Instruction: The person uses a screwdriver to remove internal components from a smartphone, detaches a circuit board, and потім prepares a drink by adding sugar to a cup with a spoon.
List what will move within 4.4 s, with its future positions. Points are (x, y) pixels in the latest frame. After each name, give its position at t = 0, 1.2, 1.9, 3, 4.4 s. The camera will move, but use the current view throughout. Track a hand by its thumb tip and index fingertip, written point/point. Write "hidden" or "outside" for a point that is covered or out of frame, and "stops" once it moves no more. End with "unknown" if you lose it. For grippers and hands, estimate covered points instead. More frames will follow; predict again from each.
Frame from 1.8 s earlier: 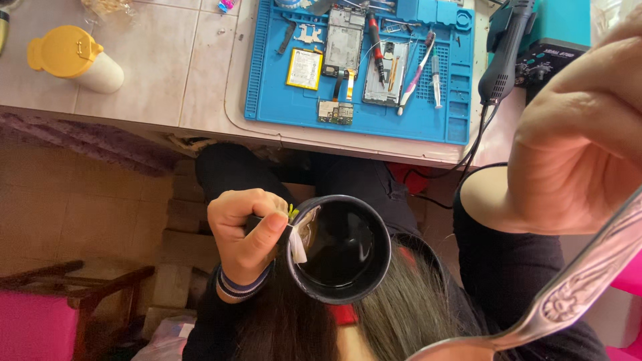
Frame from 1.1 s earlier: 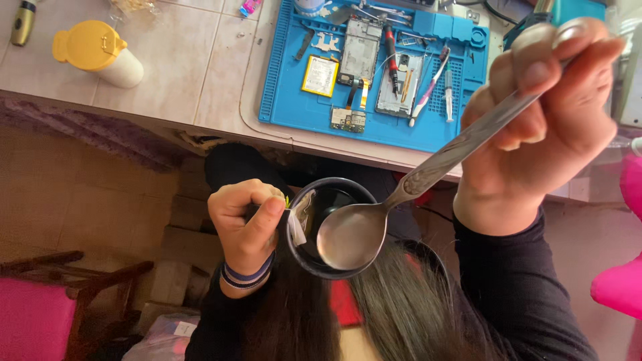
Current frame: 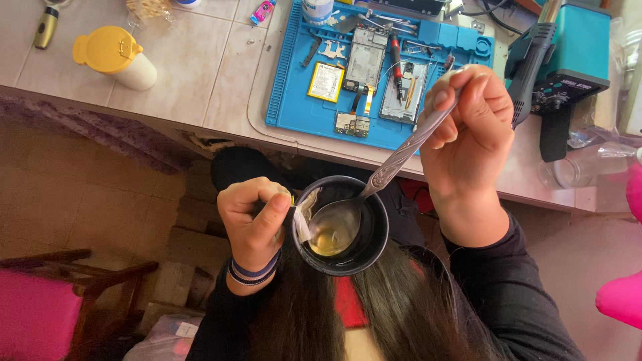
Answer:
steel mug with black rim: (340, 226) (347, 240) (347, 246) (362, 257) (373, 264)
ornate metal spoon: (391, 167) (403, 161) (442, 168) (489, 193) (581, 299)
left hand: (286, 194)/(273, 221) (295, 203)/(277, 227) (305, 215)/(288, 235) (318, 223)/(301, 243) (327, 225)/(302, 244)
right hand: (475, 84)/(455, 87) (484, 56)/(469, 58) (549, 30)/(530, 19) (611, 33)/(601, 32) outside

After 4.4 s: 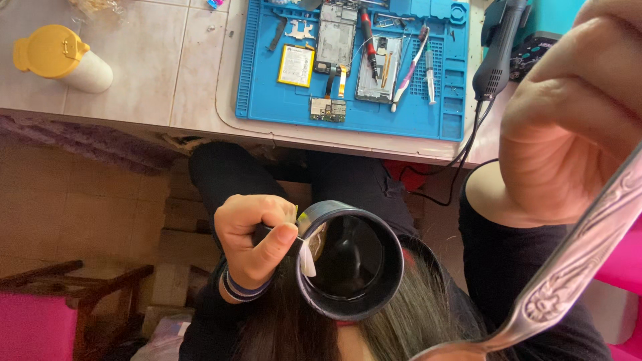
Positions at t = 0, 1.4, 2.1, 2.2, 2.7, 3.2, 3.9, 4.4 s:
steel mug with black rim: (349, 261) (321, 238) (323, 238) (323, 237) (324, 237) (326, 240) (325, 246) (335, 264)
ornate metal spoon: (557, 286) (383, 166) (377, 177) (377, 176) (378, 167) (391, 163) (425, 169) (454, 185)
left hand: (296, 225)/(275, 246) (259, 209)/(244, 234) (262, 208)/(251, 233) (261, 209)/(250, 234) (261, 209)/(253, 232) (261, 210)/(251, 235) (285, 222)/(273, 241) (286, 234)/(267, 253)
right hand: (641, 139)/outside (476, 63)/(457, 64) (464, 80)/(445, 91) (461, 81)/(443, 90) (462, 66)/(444, 76) (484, 52)/(465, 62) (538, 21)/(506, 33) outside

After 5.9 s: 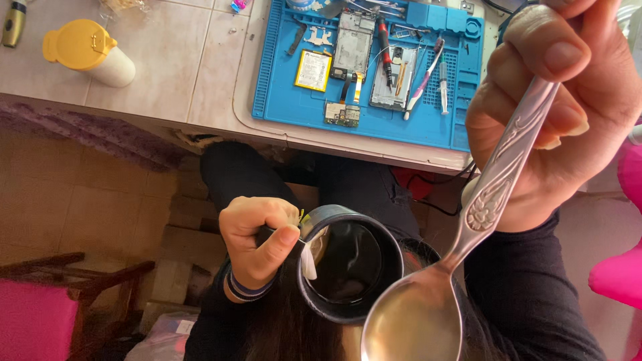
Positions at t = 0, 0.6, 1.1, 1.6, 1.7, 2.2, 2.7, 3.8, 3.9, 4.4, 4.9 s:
steel mug with black rim: (351, 265) (352, 264) (350, 266) (350, 260) (348, 260) (342, 251) (341, 247) (341, 244) (341, 244) (343, 258) (344, 264)
ornate metal spoon: (488, 201) (497, 212) (518, 257) (572, 288) (554, 263) (433, 184) (404, 182) (410, 174) (411, 172) (433, 171) (470, 182)
left hand: (296, 229)/(282, 245) (298, 229)/(281, 247) (295, 230)/(277, 247) (295, 225)/(282, 245) (293, 223)/(279, 243) (284, 220)/(269, 240) (284, 212)/(272, 235) (285, 207)/(271, 232) (285, 209)/(269, 232) (284, 218)/(268, 240) (289, 235)/(276, 253)
right hand: (596, 9)/outside (613, 11)/(588, 11) outside/(632, 32) outside outside (579, 66)/(549, 74) (510, 91)/(488, 102) (506, 70)/(484, 73) (512, 68)/(489, 71) (559, 41)/(529, 45) (598, 8)/(582, 3)

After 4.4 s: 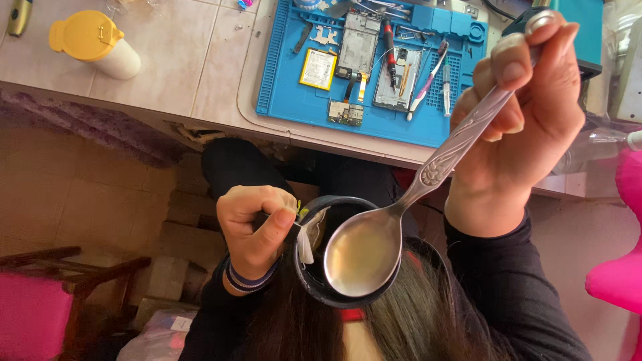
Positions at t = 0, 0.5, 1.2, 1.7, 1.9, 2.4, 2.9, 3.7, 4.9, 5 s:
steel mug with black rim: (347, 251) (350, 256) (363, 269) (367, 272) (368, 274) (374, 273) (373, 257) (349, 227) (190, 38) (182, 23)
ornate metal spoon: (438, 167) (473, 178) (496, 210) (508, 231) (512, 237) (532, 268) (559, 263) (416, 169) (217, 11) outside
left hand: (290, 210)/(272, 232) (296, 225)/(280, 244) (292, 263)/(286, 251) (292, 268)/(281, 249) (293, 270)/(284, 250) (298, 269)/(287, 249) (296, 249)/(284, 241) (283, 208)/(276, 215) (148, 54)/(168, 92) (140, 42)/(160, 80)
right hand: (566, 42)/(537, 44) (605, 10)/(590, 3) (640, 23)/(635, 7) outside outside outside outside (545, 83)/(516, 88) (334, 127)/(327, 125) (323, 132)/(316, 132)

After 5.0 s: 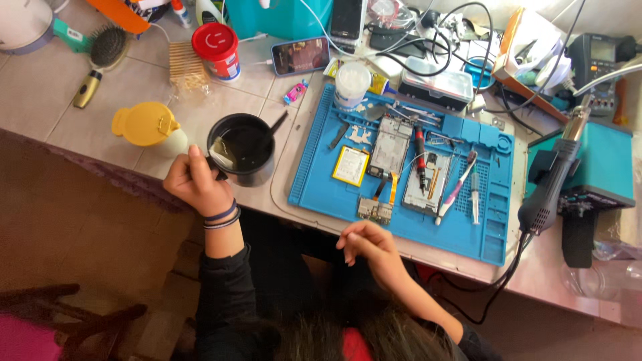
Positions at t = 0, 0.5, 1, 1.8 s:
steel mug with black rim: (242, 149) (236, 115) (239, 105) (264, 123)
ornate metal spoon: (271, 131) (252, 80) (250, 69) (274, 97)
left hand: (196, 146)/(206, 178) (198, 121)/(212, 144) (205, 115)/(218, 130) (307, 303)/(309, 287)
right hand: (352, 233)/(345, 232) (334, 233)/(328, 234) (328, 232)/(324, 236) (309, 231)/(305, 223)

